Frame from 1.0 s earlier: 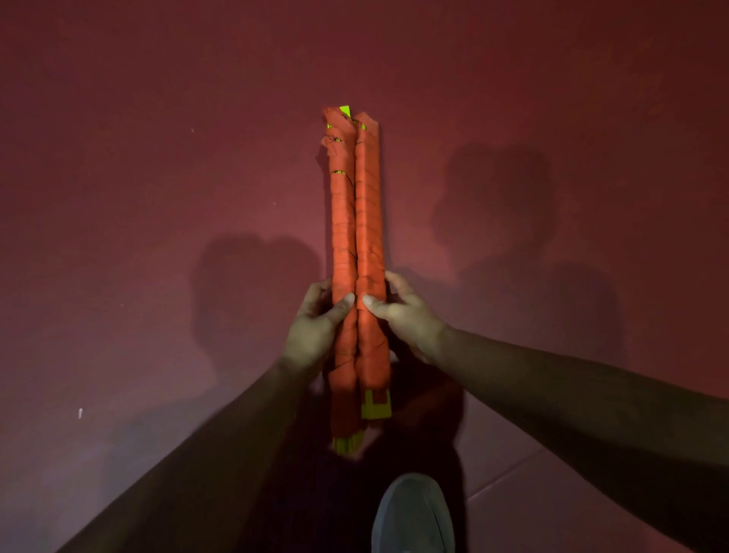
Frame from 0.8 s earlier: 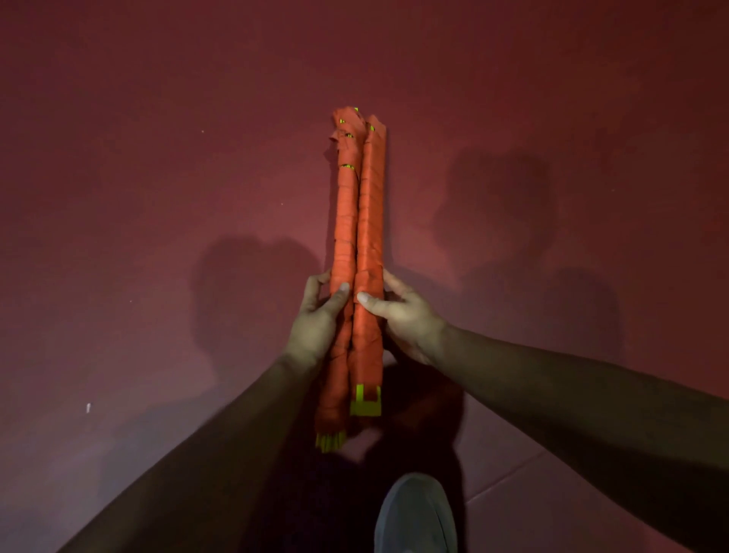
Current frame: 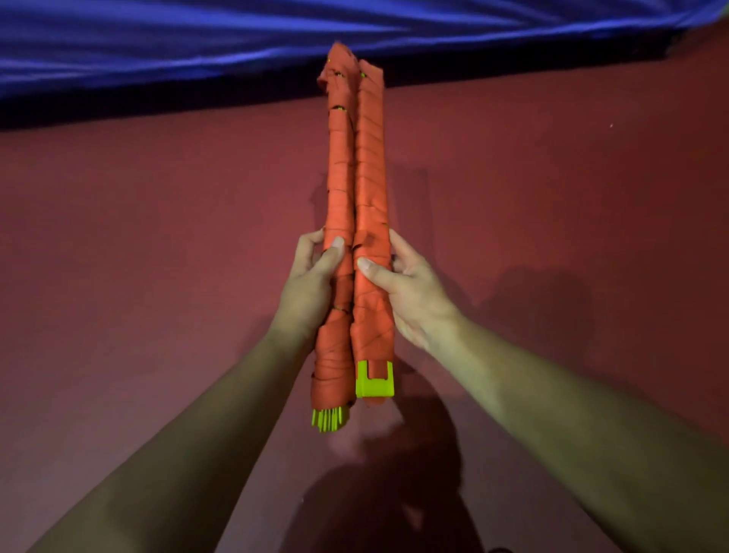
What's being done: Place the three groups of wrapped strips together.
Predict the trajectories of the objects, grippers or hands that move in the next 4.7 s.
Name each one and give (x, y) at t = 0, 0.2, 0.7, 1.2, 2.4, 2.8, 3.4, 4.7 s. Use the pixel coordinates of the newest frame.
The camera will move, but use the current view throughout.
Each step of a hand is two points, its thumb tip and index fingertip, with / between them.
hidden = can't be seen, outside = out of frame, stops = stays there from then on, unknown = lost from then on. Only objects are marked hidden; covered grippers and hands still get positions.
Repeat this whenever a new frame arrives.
bunch of red-wrapped yellow strips: (355, 237) (292, 140) hidden hidden hidden hidden hidden hidden
left hand: (341, 244)/(342, 239) (266, 144)/(267, 131) unknown
right hand: (354, 268)/(356, 240) (289, 179)/(297, 150) unknown

